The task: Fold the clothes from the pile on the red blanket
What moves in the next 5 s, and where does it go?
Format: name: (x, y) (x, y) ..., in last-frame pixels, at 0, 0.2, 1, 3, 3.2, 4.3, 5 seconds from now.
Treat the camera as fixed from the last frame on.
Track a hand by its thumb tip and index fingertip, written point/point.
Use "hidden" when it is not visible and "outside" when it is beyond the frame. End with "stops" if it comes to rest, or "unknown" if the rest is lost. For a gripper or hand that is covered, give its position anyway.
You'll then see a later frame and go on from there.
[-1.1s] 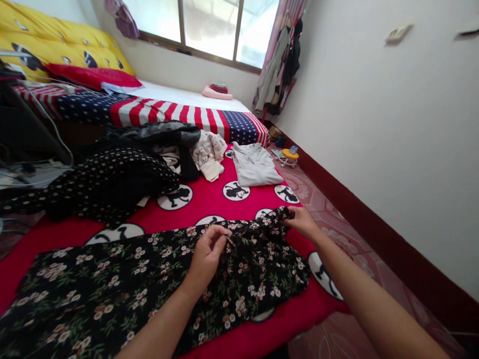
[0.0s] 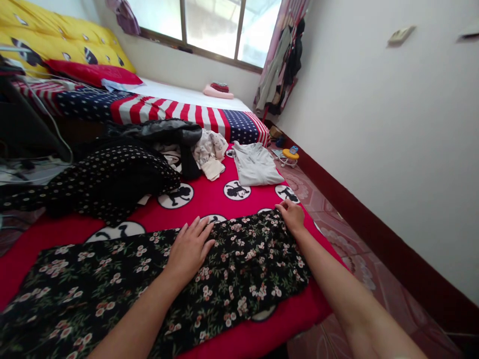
black floral dress: (176, 284) (162, 294) (162, 294) (178, 292) (183, 291) (179, 295) (179, 291)
left hand: (212, 239)/(216, 224) (214, 243)/(218, 222) (213, 267)/(226, 264) unknown
right hand: (277, 203)/(280, 207) (274, 201)/(278, 204) (288, 284)/(291, 281) (278, 221)/(272, 221) (269, 213)/(266, 214) (236, 232)/(231, 230) (262, 217)/(260, 215)

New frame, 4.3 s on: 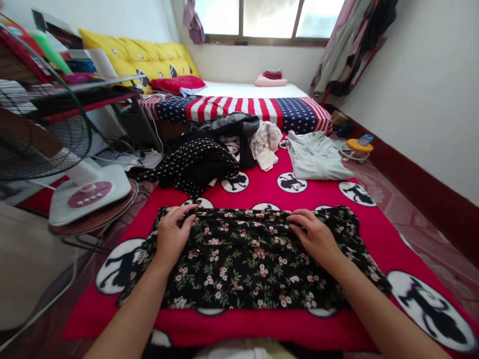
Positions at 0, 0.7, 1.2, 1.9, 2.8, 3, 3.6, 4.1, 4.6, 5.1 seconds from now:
black floral dress: (243, 261) (244, 258) (236, 254) (248, 259) (246, 254) (253, 253) (245, 257) (249, 257) (257, 251) (253, 257)
left hand: (195, 214)/(197, 206) (222, 228)/(227, 214) (264, 271)/(276, 269) (197, 219)/(190, 213) (186, 237)/(188, 229) (178, 235)/(178, 238) (213, 247)/(210, 229) (221, 250)/(206, 220) (158, 234)/(148, 219) (165, 244)/(166, 244)
right hand: (293, 223)/(287, 220) (323, 213)/(321, 211) (311, 226)/(305, 226) (304, 231)/(301, 226) (241, 254)/(233, 246) (227, 256)/(218, 247) (213, 233)/(213, 233) (226, 223)/(222, 230) (204, 256)/(196, 230) (201, 253)/(199, 233)

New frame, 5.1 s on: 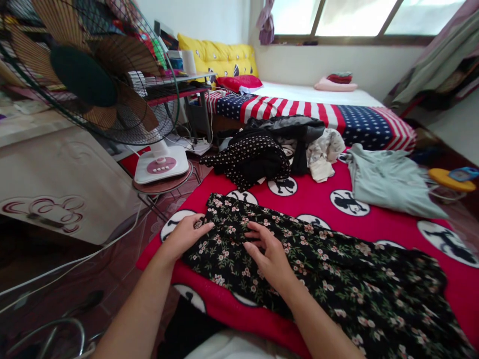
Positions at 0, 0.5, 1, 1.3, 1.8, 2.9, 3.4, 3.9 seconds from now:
black floral dress: (299, 267) (316, 275) (364, 296) (363, 298) (365, 299) (451, 313) outside (394, 173)
left hand: (217, 224)/(213, 223) (251, 238)/(250, 226) (337, 263)/(346, 248) (343, 276)/(353, 252) (317, 234)/(304, 212) (331, 238)/(323, 231) (335, 248)/(327, 242) (334, 248)/(329, 244)
right hand: (247, 243)/(247, 224) (267, 224)/(261, 220) (434, 275)/(418, 268) (425, 296)/(444, 279) (471, 304)/(460, 297) (454, 279)/(440, 279) outside unknown

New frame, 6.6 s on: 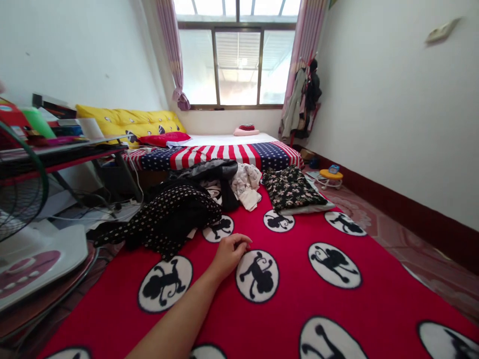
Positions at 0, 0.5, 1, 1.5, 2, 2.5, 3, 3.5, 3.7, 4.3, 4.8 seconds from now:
white garment with gray flowers: (246, 184) (246, 184) (246, 181) (242, 286) (246, 277) (261, 283) (279, 290) (259, 288) (239, 268) (240, 264) (246, 292)
left hand: (247, 245)/(254, 244) (244, 242)/(252, 240) (242, 234)/(244, 227) (220, 226)/(218, 219) (235, 234)/(230, 222) (223, 225)/(226, 223) (253, 258)/(252, 237) (214, 229)/(215, 225) (178, 223)/(180, 218) (264, 285)/(263, 258) outside

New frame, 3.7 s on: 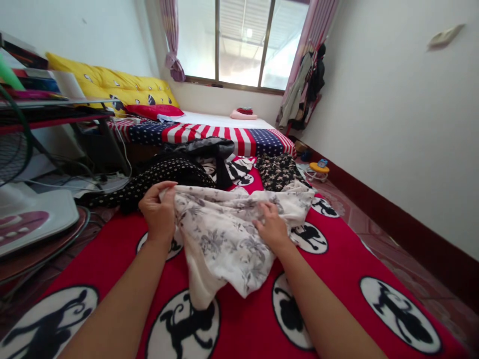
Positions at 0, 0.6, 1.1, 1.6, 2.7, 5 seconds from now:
white garment with gray flowers: (228, 234) (229, 233) (234, 252) (203, 272) (234, 269) (210, 242)
left hand: (176, 190)/(177, 186) (248, 248)/(250, 227) (231, 306)/(234, 300) (162, 237)/(152, 238) (212, 215)/(211, 209) (133, 212)/(131, 209)
right hand: (255, 220)/(257, 203) (266, 210)/(273, 198) (276, 201)/(278, 194) (252, 230)/(247, 222) (232, 270)/(220, 256) (279, 205)/(280, 197)

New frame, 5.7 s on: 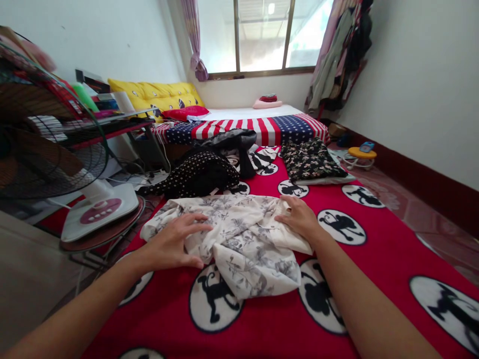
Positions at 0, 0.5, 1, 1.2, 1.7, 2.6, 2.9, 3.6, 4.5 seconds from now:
white garment with gray flowers: (238, 237) (237, 231) (238, 244) (232, 251) (222, 255) (241, 243) (240, 255) (243, 265) (247, 244)
left hand: (203, 258)/(210, 231) (182, 177)/(182, 181) (197, 227)/(198, 199) (189, 241)/(188, 227) (178, 239)/(180, 233) (173, 307)/(176, 322) (163, 311)/(181, 304) (138, 270)/(145, 277) (214, 185)/(209, 160)
right hand: (277, 217)/(279, 199) (286, 198)/(288, 198) (272, 229)/(267, 204) (268, 271)/(254, 230) (266, 256)/(261, 251) (349, 268)/(349, 276) unknown

